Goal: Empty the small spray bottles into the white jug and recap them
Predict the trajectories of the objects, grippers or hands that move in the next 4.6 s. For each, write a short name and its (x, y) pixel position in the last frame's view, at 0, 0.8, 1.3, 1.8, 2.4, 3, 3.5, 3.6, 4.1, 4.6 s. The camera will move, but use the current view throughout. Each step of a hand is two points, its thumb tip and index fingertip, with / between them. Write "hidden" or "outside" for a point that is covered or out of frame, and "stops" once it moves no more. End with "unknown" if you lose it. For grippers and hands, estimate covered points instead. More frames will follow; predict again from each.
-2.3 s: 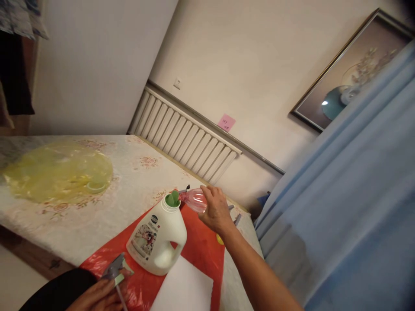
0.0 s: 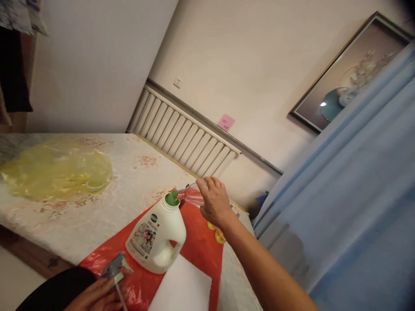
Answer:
pink translucent spray bottle: (193, 194) (191, 192) (187, 191) (186, 192) (199, 234) (193, 289) (193, 292) (193, 291) (194, 296) (195, 299)
grey spray head with green trigger: hidden (116, 268) (116, 268) (115, 271) (113, 274) (178, 249) (210, 240) (212, 241) (211, 261) (210, 266)
right hand: (205, 202)/(198, 181) (205, 200)/(195, 179) (200, 196)/(191, 178) (198, 197)/(189, 179) (196, 245)/(208, 222) (190, 305)/(204, 273) (188, 308)/(206, 277) stops

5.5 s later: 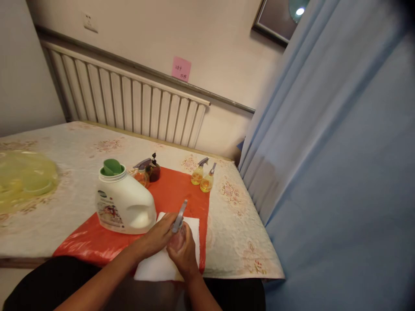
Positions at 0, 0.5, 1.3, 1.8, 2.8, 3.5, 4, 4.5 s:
left hand: (180, 225)/(182, 226) (182, 226)/(183, 220) (179, 225)/(182, 220) (176, 223)/(182, 216) stops

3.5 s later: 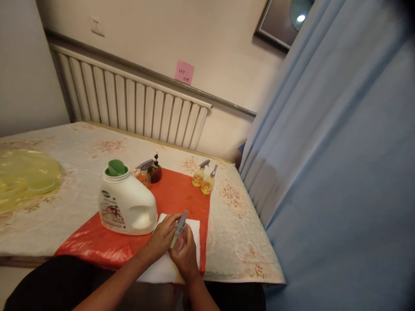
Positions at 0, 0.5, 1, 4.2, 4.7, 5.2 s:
pink translucent spray bottle: (180, 242) (180, 242) (179, 241) (160, 184) stops
grey spray head with green trigger: (181, 225) (180, 226) (179, 224) (162, 168) stops
yellow translucent spray bottle: (207, 186) (207, 186) (207, 186) (209, 183) (210, 195) (174, 253)
grey spray head with peach trigger: (214, 171) (214, 171) (214, 171) (214, 171) (219, 176) (183, 213)
right hand: (171, 246)/(185, 224) (172, 246)/(184, 224) (172, 246)/(185, 223) (203, 184)/(212, 184) (206, 197)/(214, 190) (168, 268)/(177, 229)

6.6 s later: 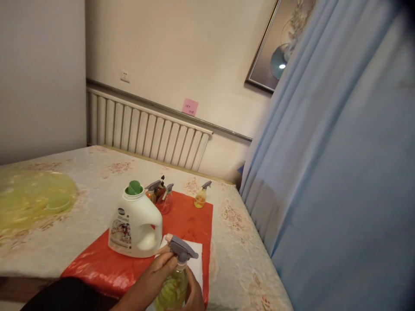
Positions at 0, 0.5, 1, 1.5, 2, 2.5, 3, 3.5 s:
left hand: (180, 256)/(185, 258) (181, 266)/(188, 259) (183, 274)/(189, 263) (179, 271)/(187, 263) (185, 272)/(188, 257) (187, 274)/(190, 260) (183, 270)/(187, 260) (182, 270)/(187, 261)
right hand: outside/(174, 261) outside/(173, 266) stops

